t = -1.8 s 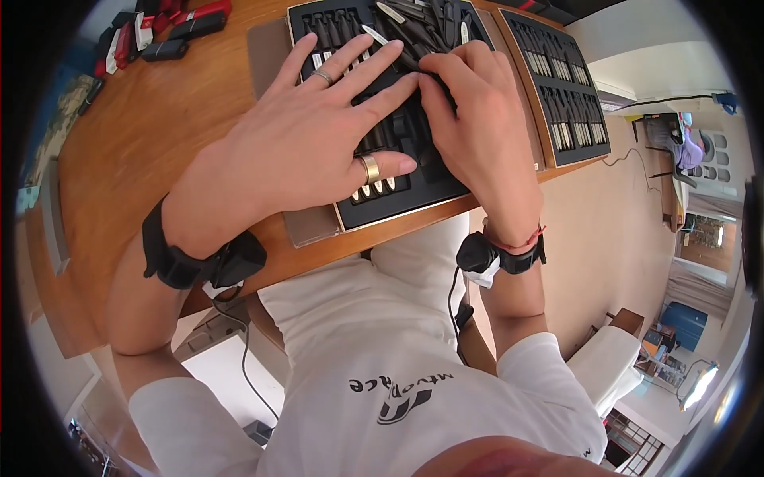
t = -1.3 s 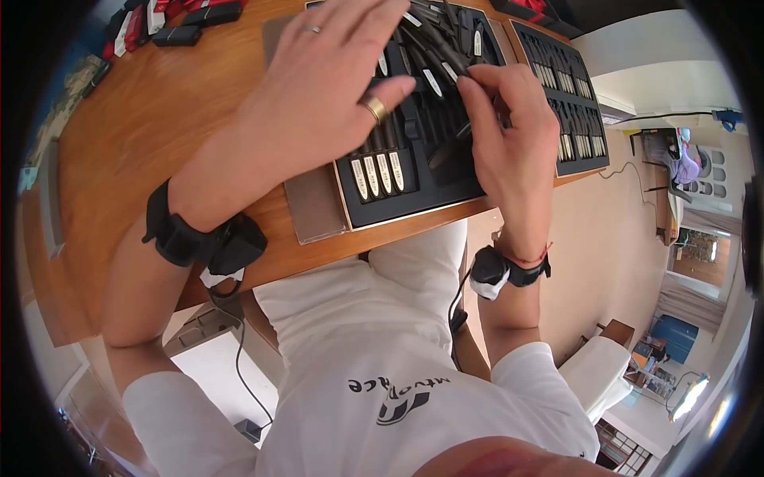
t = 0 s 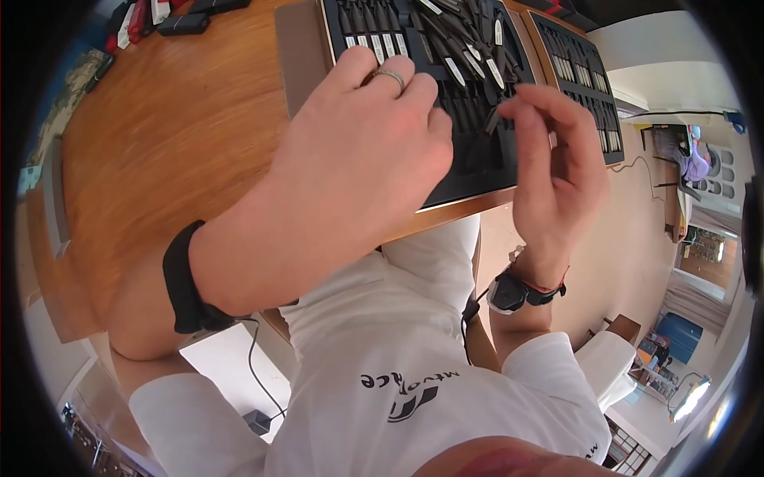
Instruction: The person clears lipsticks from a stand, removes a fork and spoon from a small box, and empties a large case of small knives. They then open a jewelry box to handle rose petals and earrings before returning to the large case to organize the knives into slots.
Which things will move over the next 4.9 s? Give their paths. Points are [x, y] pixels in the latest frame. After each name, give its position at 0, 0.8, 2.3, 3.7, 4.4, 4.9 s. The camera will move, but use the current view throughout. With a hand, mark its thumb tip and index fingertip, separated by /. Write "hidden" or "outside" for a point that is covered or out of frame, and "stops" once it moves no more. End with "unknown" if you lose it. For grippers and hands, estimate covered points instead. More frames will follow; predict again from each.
small dark-handled knife: [494, 119] [511, 145] hidden [452, 148] stops
left hand: [419, 150]/[407, 125] [403, 115]/[409, 115] [413, 154]/[438, 135] [421, 132]/[465, 74] [433, 143]/[476, 99] [430, 144]/[461, 109]
right hand: [519, 112]/[519, 90] [488, 156]/[499, 141] [468, 155]/[479, 147] [475, 140]/[484, 118] [465, 157]/[473, 136] [474, 149]/[483, 134]

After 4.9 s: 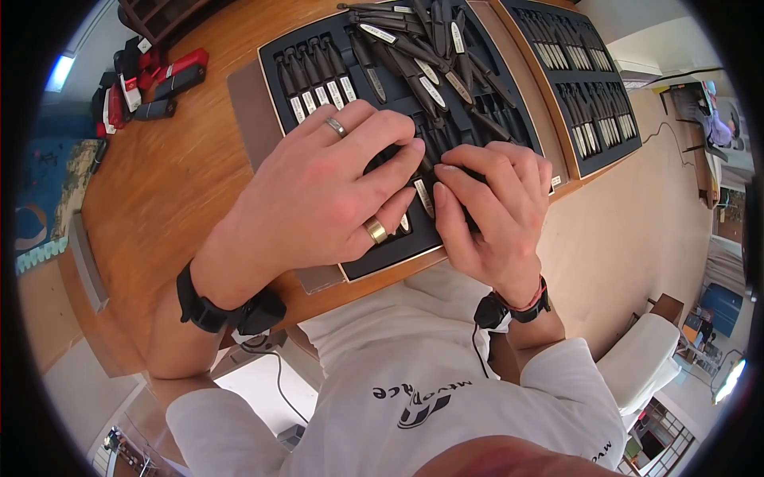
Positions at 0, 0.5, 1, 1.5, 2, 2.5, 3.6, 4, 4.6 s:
small dark-handled knife: [432, 171] [433, 175] [433, 173] [436, 179] [433, 182] [429, 181] [431, 202] hidden hidden
small dark-handled knife: hidden hidden hidden hidden hidden hidden [483, 190] [458, 175] [443, 166]
left hand: [392, 195]/[416, 152] [389, 193]/[415, 155] [387, 191]/[418, 153] [389, 196]/[420, 159] [393, 195]/[416, 156] [393, 203]/[409, 163] [392, 206]/[418, 179] [401, 219]/[423, 188] [404, 251]/[426, 187]
right hand: [443, 189]/[446, 174] [446, 200]/[448, 184] [449, 203]/[453, 191] [454, 205]/[465, 204] [455, 222]/[469, 226] [446, 229]/[462, 231] [534, 187]/[530, 176] [477, 125]/[472, 120] [458, 124]/[443, 122]

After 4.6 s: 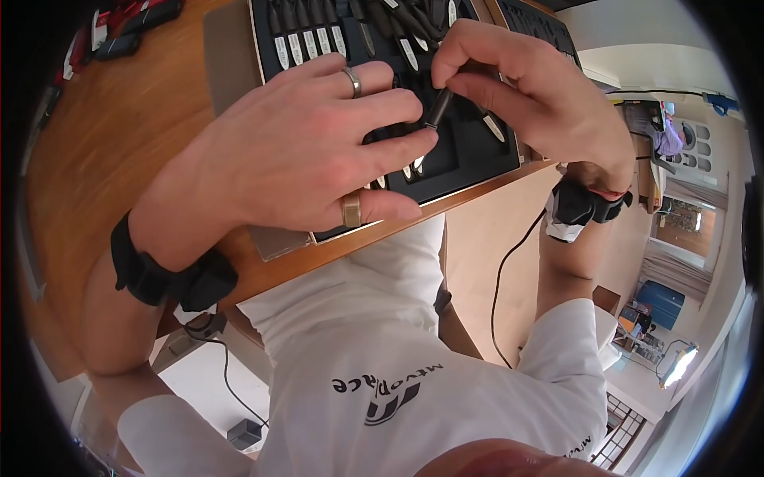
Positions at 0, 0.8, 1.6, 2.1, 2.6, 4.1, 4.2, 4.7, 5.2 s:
small dark-handled knife: [489, 122] hidden hidden hidden [490, 100] [448, 139] [440, 146] [399, 142] [346, 141]
small dark-handled knife: hidden hidden hidden [437, 43] [437, 43] [437, 43] [437, 43] [444, 76] [451, 112]
left hand: [380, 210]/[410, 142] [388, 239]/[416, 146] [384, 244]/[407, 153] [398, 250]/[404, 158] [406, 252]/[428, 155] [414, 239]/[434, 132] [416, 243]/[431, 134] [411, 243]/[432, 160] [413, 227]/[432, 133]
right hand: [455, 83]/[442, 78] [428, 76]/[411, 69] [469, 104]/[453, 73] [444, 136]/[423, 93] [507, 113]/[521, 97] [443, 181]/[445, 157] [445, 183]/[447, 161] [446, 65]/[461, 60] [467, 143]/[475, 129]

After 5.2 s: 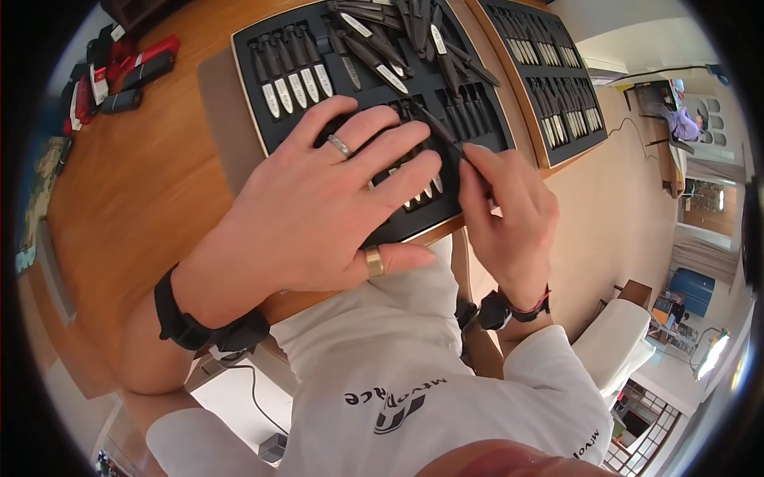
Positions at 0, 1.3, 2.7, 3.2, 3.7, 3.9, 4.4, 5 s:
small dark-handled knife: [444, 135] [460, 116] hidden hidden hidden hidden hidden hidden
small dark-handled knife: [377, 66] [377, 66] [284, 76] [284, 86] [301, 157] [323, 165] [344, 171] [353, 183]
small dark-handled knife: hidden hidden hidden hidden outside [347, 2] [355, 88] [364, 168]
left hand: [414, 257]/[424, 162] [417, 241]/[430, 160] outside/[200, 25] [267, 57]/[235, 85] [313, 102]/[277, 134] [337, 128]/[313, 158] [335, 131]/[302, 154] [346, 179]/[325, 159]
right hand: [464, 166]/[468, 151] [453, 148]/[477, 113] [324, 48]/[393, 26] [361, 3]/[380, 17] outside [428, 93]/[417, 67] [377, 195]/[376, 164] [373, 239]/[385, 207]

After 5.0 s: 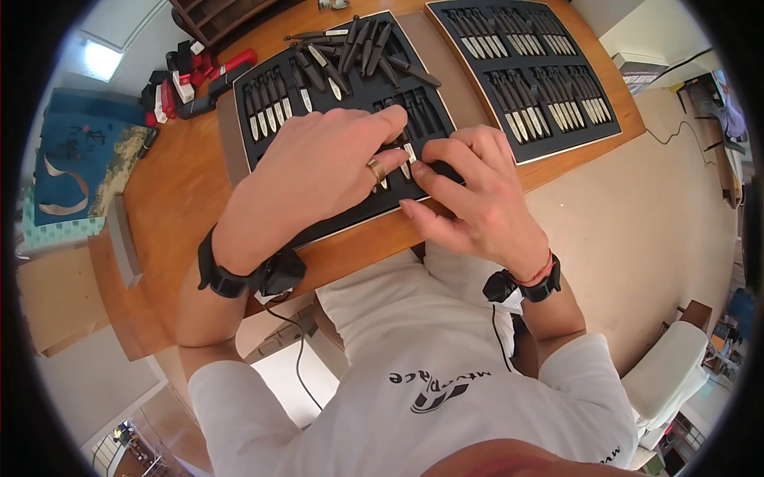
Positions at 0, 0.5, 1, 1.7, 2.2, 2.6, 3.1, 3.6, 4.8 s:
small dark-handled knife: [415, 73] [415, 73] [415, 73] [434, 110] [428, 131] stops
small dark-handled knife: hidden hidden hidden hidden [390, 107] [390, 136] [402, 131] [408, 125] [419, 147]
left hand: [394, 156]/[378, 141] [396, 150]/[378, 138] [407, 102]/[378, 88] [388, 82]/[368, 82] [355, 93]/[341, 101] [352, 118]/[331, 130] [386, 93]/[349, 112] [397, 75]/[363, 91] [405, 157]/[408, 134]
right hand: [416, 204]/[424, 176] [435, 84]/[443, 50] [462, 99]/[469, 85] [459, 129]/[466, 119] [432, 167]/[440, 159] [438, 176]/[443, 168] [434, 189]/[433, 160] [434, 184]/[435, 162] [432, 190]/[433, 172]

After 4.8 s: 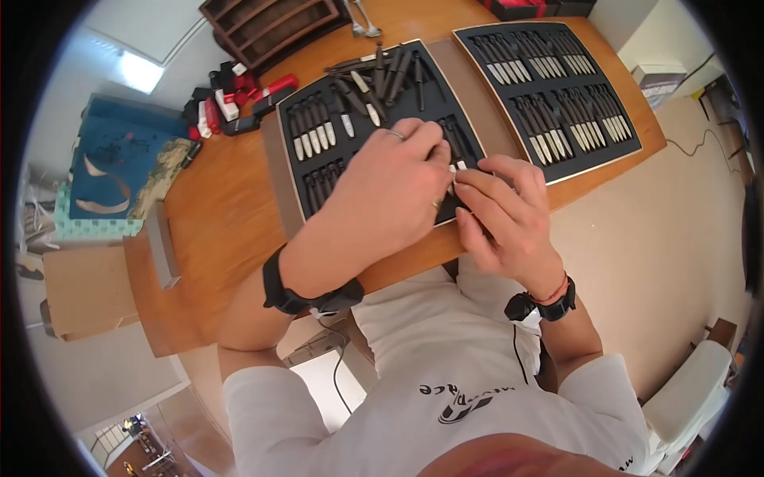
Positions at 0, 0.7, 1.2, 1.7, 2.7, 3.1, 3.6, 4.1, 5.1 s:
small dark-handled knife: [419, 81] [419, 81] hidden hidden [450, 109] [486, 77] [463, 133] [462, 141] [466, 156]
small dark-handled knife: hidden hidden [389, 68] [408, 73] [405, 85] [391, 92] [391, 92] [402, 87] [373, 63]
left hand: [439, 179]/[441, 158] [390, 97]/[377, 84] [384, 91]/[373, 90] [389, 91]/[376, 97] [396, 104]/[373, 112] [386, 108]/[373, 116] [382, 109]/[370, 119] [394, 106]/[376, 117] [362, 76]/[368, 87]
right hand: [463, 210]/[463, 193] [455, 102]/[440, 87] [434, 82]/[428, 79] [468, 137]/[481, 140] [456, 124]/[468, 102] [472, 102]/[470, 93] [467, 145]/[453, 134] [477, 209]/[473, 165] [393, 54]/[367, 33]

